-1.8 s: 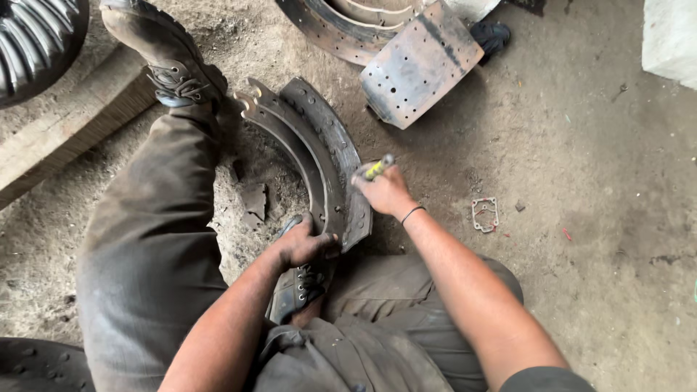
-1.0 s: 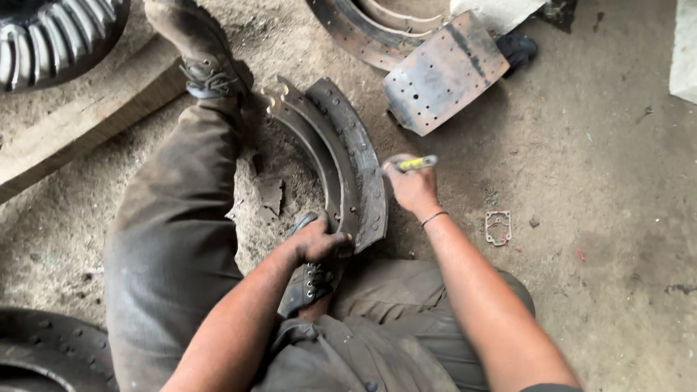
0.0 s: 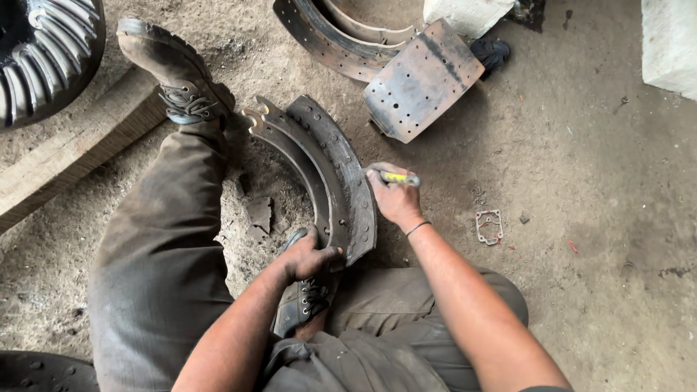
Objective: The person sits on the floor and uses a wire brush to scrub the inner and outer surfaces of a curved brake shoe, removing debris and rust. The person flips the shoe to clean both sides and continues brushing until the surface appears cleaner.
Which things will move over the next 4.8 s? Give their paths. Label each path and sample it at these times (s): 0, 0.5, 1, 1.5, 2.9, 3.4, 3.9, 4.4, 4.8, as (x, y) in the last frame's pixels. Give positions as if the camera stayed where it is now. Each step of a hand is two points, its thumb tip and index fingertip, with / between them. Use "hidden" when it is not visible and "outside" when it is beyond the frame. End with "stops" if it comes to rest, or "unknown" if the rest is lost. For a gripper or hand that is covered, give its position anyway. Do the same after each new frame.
yellow-handled scraping tool: (392, 177) (381, 186) (390, 181) (390, 179) (377, 182) (371, 190) (377, 191) (375, 199) (368, 214)
right hand: (370, 173)/(369, 172) (366, 185)/(363, 184) (369, 189)/(365, 188) (371, 186)/(367, 184) (364, 200)/(360, 205) (357, 203)/(355, 202) (364, 206)/(364, 206) (362, 221)/(360, 221) (351, 235)/(347, 235)

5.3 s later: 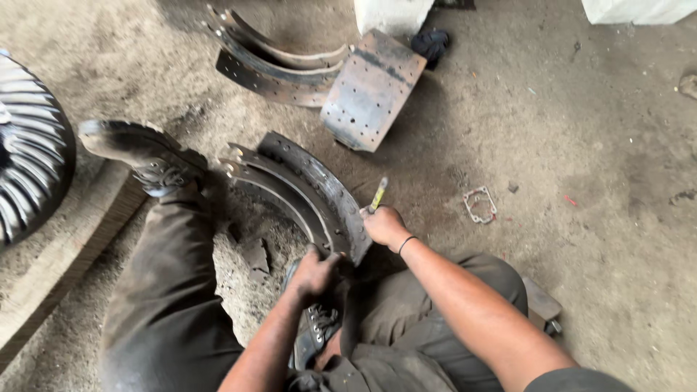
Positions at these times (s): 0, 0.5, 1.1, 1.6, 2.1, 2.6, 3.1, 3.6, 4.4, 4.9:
dark curved riveted brake shoe: (311, 194) (277, 172) (308, 183) (302, 222) (305, 215) (312, 193) (301, 192) (281, 189) (296, 227) (296, 227)
yellow-handled scraping tool: (377, 198) (336, 144) (353, 193) (339, 232) (332, 242) (370, 199) (348, 212) (351, 236) (420, 259) (441, 316)
left hand: (340, 255)/(325, 253) (351, 203)/(344, 200) (272, 167)/(248, 138) (254, 259)/(241, 243) (265, 244)/(248, 235) (251, 188)/(230, 190) (248, 207)/(230, 224) (224, 226)/(213, 242) (364, 295)/(354, 271) outside
right hand: (361, 208)/(363, 214) (334, 146)/(335, 149) (355, 190)/(353, 184) (346, 249)/(354, 251) (346, 242)/(346, 238) (368, 204)/(366, 200) (347, 220)/(350, 222) (350, 249)/(351, 249) (382, 274)/(377, 259) (406, 331)/(391, 318)

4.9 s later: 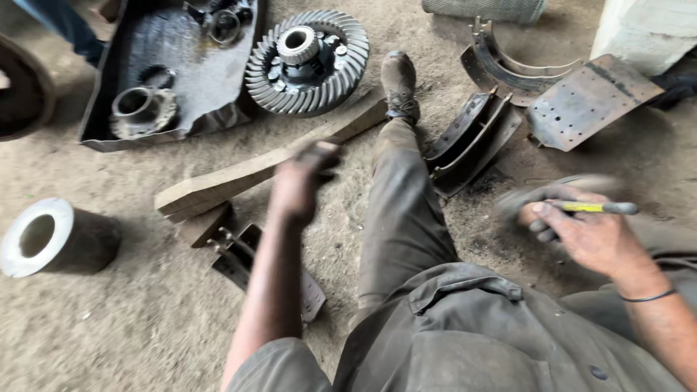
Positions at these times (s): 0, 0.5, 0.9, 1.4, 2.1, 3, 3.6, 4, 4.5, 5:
dark curved riveted brake shoe: (474, 142) (474, 142) (474, 142) (474, 142) (462, 160) (461, 186) (455, 195) (448, 181) (453, 180) (444, 179)
yellow-handled scraping tool: (583, 207) (580, 254) (547, 261) (505, 230) (484, 260) (503, 212) (493, 231) (480, 170) (512, 204) (498, 239)
left hand: (324, 147)/(335, 143) (217, 182)/(228, 172) (246, 169)/(248, 163) (422, 105)/(414, 96) (431, 200)/(421, 188) (484, 228)/(478, 245) (448, 175)/(431, 189) (415, 167)/(400, 162) (420, 193)/(407, 192) (411, 210)/(406, 218)
right hand: (546, 212)/(538, 198) (559, 258)/(555, 231) (566, 276)/(525, 251) (505, 245)/(497, 229) (475, 254)/(478, 252) (493, 226)/(500, 229) (483, 234)/(497, 226) (497, 185)/(493, 184) (498, 215)/(503, 218) (493, 249)/(495, 245)

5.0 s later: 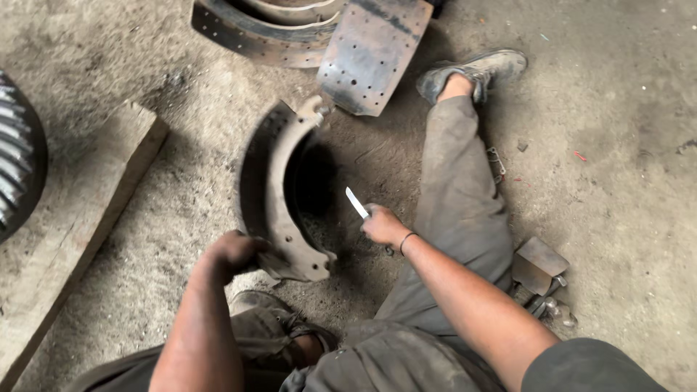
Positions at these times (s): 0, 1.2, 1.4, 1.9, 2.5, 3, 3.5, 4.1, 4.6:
dark curved riveted brake shoe: (272, 185) (255, 182) (256, 183) (262, 183) (261, 184) (262, 182) (257, 187) (267, 205) (257, 204)
yellow-handled scraping tool: (362, 209) (298, 137) (303, 128) (307, 146) (289, 215) (294, 225) (324, 141) (303, 169) (295, 214)
left hand: (262, 248)/(264, 257) (230, 229)/(222, 240) (225, 229)/(220, 238) (224, 221)/(221, 231) (220, 212)/(214, 227) (220, 213)/(216, 224) (225, 239)/(211, 243) (242, 260)/(234, 270) (242, 263)/(234, 269)
right hand: (363, 224)/(362, 214) (309, 144)/(308, 135) (309, 139)/(313, 145) (309, 151)/(315, 149) (311, 212)/(301, 202) (321, 229)/(297, 221) (341, 154)/(344, 149) (329, 179)/(327, 177) (320, 224)/(313, 224)

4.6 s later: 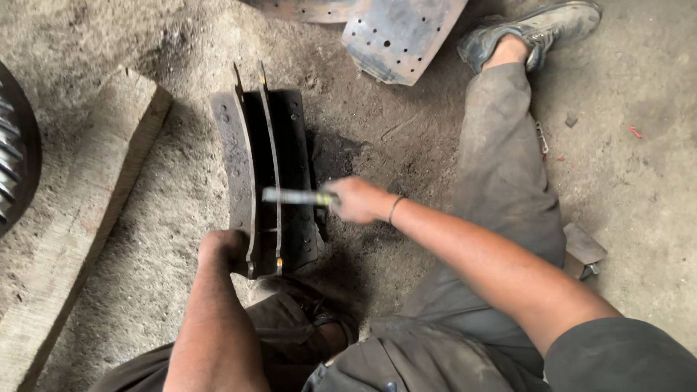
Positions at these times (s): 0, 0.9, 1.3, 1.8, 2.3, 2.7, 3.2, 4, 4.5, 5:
yellow-handled scraping tool: (308, 197) hidden hidden hidden hidden hidden (268, 192) hidden hidden hidden
left hand: (251, 242)/(243, 247) (243, 231)/(249, 243) (240, 226)/(243, 241) (238, 225)/(232, 240) (249, 242)/(240, 239) (240, 226)/(234, 242) (242, 229)/(240, 242) (245, 231)/(242, 242) stops
right hand: (337, 208)/(328, 207) (261, 179)/(266, 181) (262, 222)/(269, 229) (288, 225)/(291, 229) (256, 254)/(263, 257) (263, 256)/(269, 251) (266, 228)/(267, 218) (261, 231)/(265, 233) (261, 246)/(270, 240) (255, 250)/(262, 247)

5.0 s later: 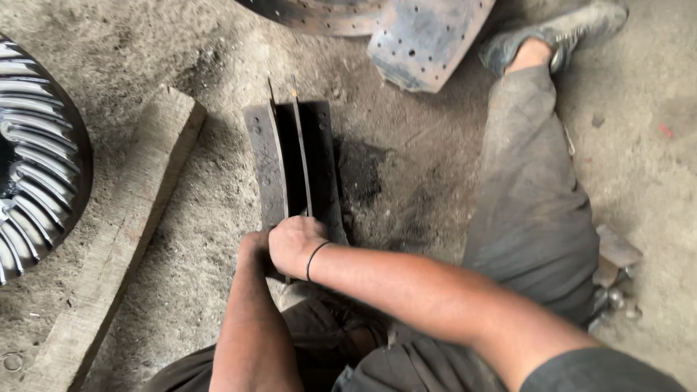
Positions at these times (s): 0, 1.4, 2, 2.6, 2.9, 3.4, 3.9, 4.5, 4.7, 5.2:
yellow-handled scraping tool: hidden hidden hidden hidden hidden (301, 208) (295, 187) (292, 231) (287, 187) (288, 203)
left hand: (276, 235)/(272, 244) (277, 235)/(274, 241) (270, 229)/(267, 234) (263, 223)/(268, 228) (274, 230)/(272, 230) (273, 224)/(275, 226) (272, 223)/(275, 227) (273, 215)/(273, 225) stops
right hand: (285, 256)/(290, 252) (283, 228)/(288, 231) (300, 144)/(300, 144) (289, 190)/(293, 187) (298, 180)/(298, 182) (327, 206)/(316, 204) (314, 186)/(311, 190) (300, 223)/(295, 224) (295, 184)/(296, 181) (291, 187)/(289, 186)

